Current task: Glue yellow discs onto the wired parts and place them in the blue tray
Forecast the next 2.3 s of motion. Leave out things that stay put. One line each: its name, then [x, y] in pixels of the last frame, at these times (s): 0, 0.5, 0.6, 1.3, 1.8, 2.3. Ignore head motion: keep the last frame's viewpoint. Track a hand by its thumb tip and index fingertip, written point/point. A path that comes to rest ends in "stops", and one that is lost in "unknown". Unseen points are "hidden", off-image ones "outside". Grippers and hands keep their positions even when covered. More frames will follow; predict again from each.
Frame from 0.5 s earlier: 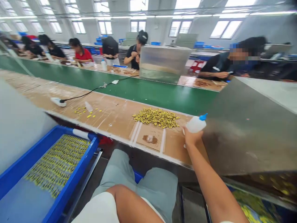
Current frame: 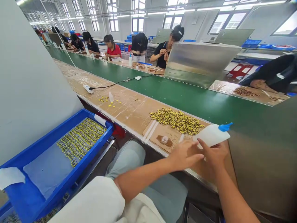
white glue bottle with blue nozzle: [212, 135] [201, 146] [200, 145] [203, 152] [199, 148] [195, 148]
left hand: [209, 158]/[202, 143] [211, 148]/[198, 140] [211, 145]/[196, 139] [200, 150]/[197, 151] [202, 148]/[193, 143] [191, 149]/[190, 151]
right hand: [197, 140]/[206, 137] [197, 156]/[197, 144] [207, 155]/[201, 146] [216, 161]/[212, 154] [212, 154]/[206, 149] [201, 150]/[200, 147]

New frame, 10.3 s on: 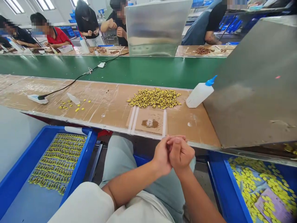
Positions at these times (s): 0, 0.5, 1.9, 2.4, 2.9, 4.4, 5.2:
single yellow disc: hidden hidden hidden [142, 141] [125, 122] [132, 110] [132, 111]
small yellow and black wired part: hidden hidden hidden hidden hidden [171, 110] [163, 111]
left hand: [173, 136]/[186, 139] [149, 126]/[156, 123] [145, 139]/[153, 139] [137, 138]/[147, 139] [126, 122]/[126, 120] [131, 110]/[131, 108] [131, 111]/[131, 108]
right hand: [176, 141]/[169, 146] [156, 139]/[158, 131] [150, 140]/[145, 128] unknown

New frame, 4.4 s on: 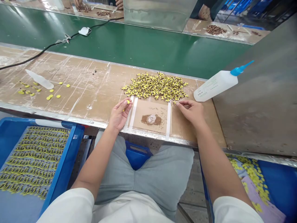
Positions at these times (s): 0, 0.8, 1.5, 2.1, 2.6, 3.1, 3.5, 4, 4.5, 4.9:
single yellow disc: [129, 102] [128, 102] [127, 102] [128, 102] [128, 103] [128, 103] [128, 103] [127, 102] [139, 113] [134, 116]
small yellow and black wired part: [176, 102] [169, 104] [154, 115] [152, 116] [154, 116] [154, 116] [153, 116] [168, 112] [174, 114] [173, 117]
left hand: [127, 102]/[128, 99] [127, 103]/[128, 99] [126, 102]/[126, 100] [125, 102]/[126, 99] [126, 102]/[127, 100] [126, 102]/[127, 100] [125, 102]/[126, 98] [126, 103]/[126, 99] [137, 114]/[137, 109] [134, 117]/[134, 113]
right hand: [177, 104]/[178, 103] [169, 104]/[173, 103] [155, 116]/[157, 113] [153, 118]/[154, 115] [156, 118]/[157, 113] [154, 118]/[155, 114] [153, 118]/[155, 114] [169, 110]/[170, 107] [174, 112]/[175, 110] [173, 114]/[169, 116]

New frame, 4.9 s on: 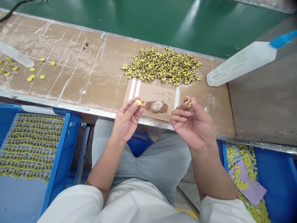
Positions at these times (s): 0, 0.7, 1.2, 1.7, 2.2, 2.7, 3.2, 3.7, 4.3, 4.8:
handful of yellow discs: hidden hidden hidden [143, 125] [142, 124] [142, 124] [141, 125] [137, 127] [117, 133] [88, 132]
single yellow disc: [138, 102] [144, 107] [159, 117] [158, 117] [157, 117] [156, 117] [157, 117] [151, 117] [131, 120] [98, 118]
small yellow and black wired part: [189, 103] [188, 105] [169, 115] [164, 117] [162, 116] [160, 117] [159, 117] [154, 117] [134, 120] [101, 118]
left hand: [138, 103]/[138, 98] [143, 108]/[144, 103] [158, 116]/[161, 111] [157, 117]/[160, 111] [156, 117]/[159, 111] [157, 116]/[158, 110] [156, 117]/[157, 110] [152, 119]/[153, 111] [132, 124]/[132, 113] [98, 121]/[101, 112]
right hand: [190, 99]/[184, 101] [191, 102]/[191, 100] [173, 116]/[178, 110] [168, 117]/[174, 112] [166, 117]/[171, 111] [164, 119]/[169, 113] [162, 121]/[166, 113] [157, 120]/[161, 114] [137, 121]/[141, 115] [101, 118]/[107, 112]

